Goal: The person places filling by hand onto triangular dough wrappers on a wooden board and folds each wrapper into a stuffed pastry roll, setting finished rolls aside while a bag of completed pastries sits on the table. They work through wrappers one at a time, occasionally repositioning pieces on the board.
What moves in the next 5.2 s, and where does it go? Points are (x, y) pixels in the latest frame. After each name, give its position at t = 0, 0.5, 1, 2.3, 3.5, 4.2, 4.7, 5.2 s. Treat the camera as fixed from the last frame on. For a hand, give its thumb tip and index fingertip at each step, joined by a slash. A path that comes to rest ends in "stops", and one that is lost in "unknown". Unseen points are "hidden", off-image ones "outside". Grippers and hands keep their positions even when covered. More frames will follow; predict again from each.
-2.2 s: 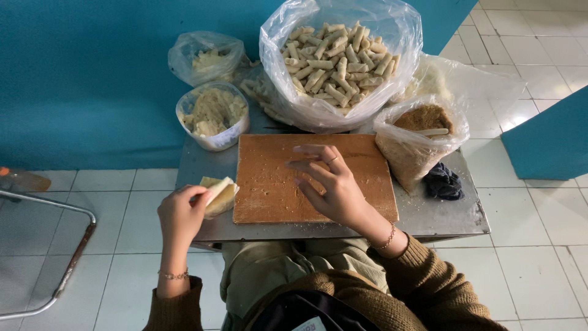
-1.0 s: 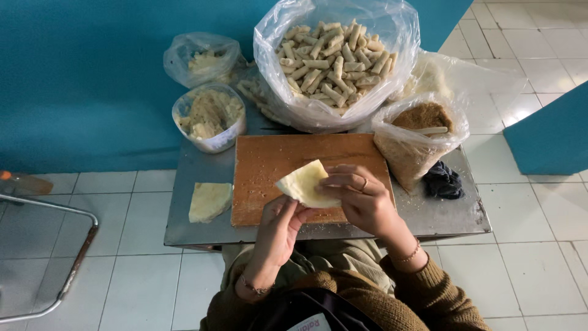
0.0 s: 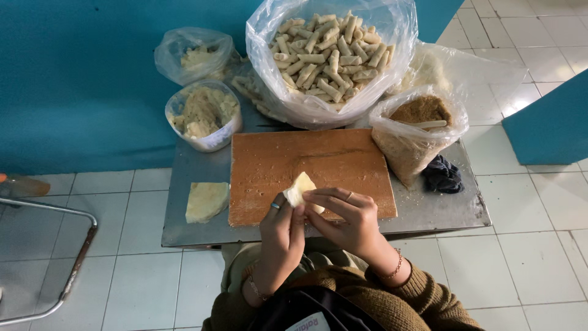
stack of pale dough wrappers: (301, 191) (307, 194) (306, 193) (310, 196) (311, 201) (302, 203) (297, 214) (287, 222)
thin triangular dough wrapper: hidden hidden hidden hidden hidden (321, 200) (333, 202) (342, 198)
left hand: (300, 206)/(302, 200) (301, 212)/(308, 207) (287, 206)/(299, 203) (301, 211)/(307, 202) (294, 203)/(295, 210) (295, 202)/(287, 199) (285, 200)/(274, 192) (275, 207)/(265, 198)
right hand: (309, 209)/(308, 196) (314, 204)/(318, 198) (311, 218)/(308, 206) (329, 197)/(322, 197) (331, 194)/(338, 185) (332, 197)/(341, 184) (356, 188)/(365, 174) (379, 188)/(386, 168)

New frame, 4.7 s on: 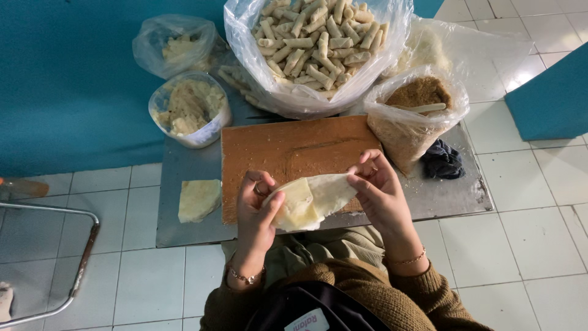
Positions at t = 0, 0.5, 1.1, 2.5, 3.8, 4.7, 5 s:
stack of pale dough wrappers: (295, 206) (285, 215) (282, 234) (278, 217) (287, 213) (298, 195) (303, 192)
thin triangular dough wrapper: (331, 192) (339, 188) (317, 215) hidden (351, 185) (352, 181) (367, 179)
left hand: (281, 193)/(270, 185) (272, 201)/(260, 192) (277, 211)/(270, 200) (275, 203)/(269, 190) (281, 202)/(279, 189) (293, 209)/(287, 178) (302, 215)/(291, 177)
right hand: (354, 177)/(363, 162) (377, 176)/(384, 156) (321, 221)/(319, 218) (358, 167)/(333, 149) (347, 184)/(340, 176) (345, 180)/(343, 165) (308, 212)/(313, 187)

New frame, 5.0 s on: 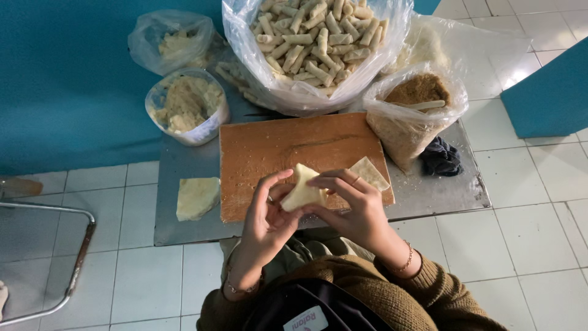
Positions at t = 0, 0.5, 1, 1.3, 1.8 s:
stack of pale dough wrappers: (302, 189) (300, 206) (303, 207) (310, 213) (300, 197)
left hand: (301, 212)/(290, 175) (304, 210)/(292, 190) (310, 219)/(303, 189) (312, 224)/(306, 195) (302, 216)/(301, 203)
right hand: (307, 210)/(312, 184) (309, 208)/(311, 198) (310, 213)/(313, 200) (323, 199)/(324, 199) (313, 199)/(324, 179)

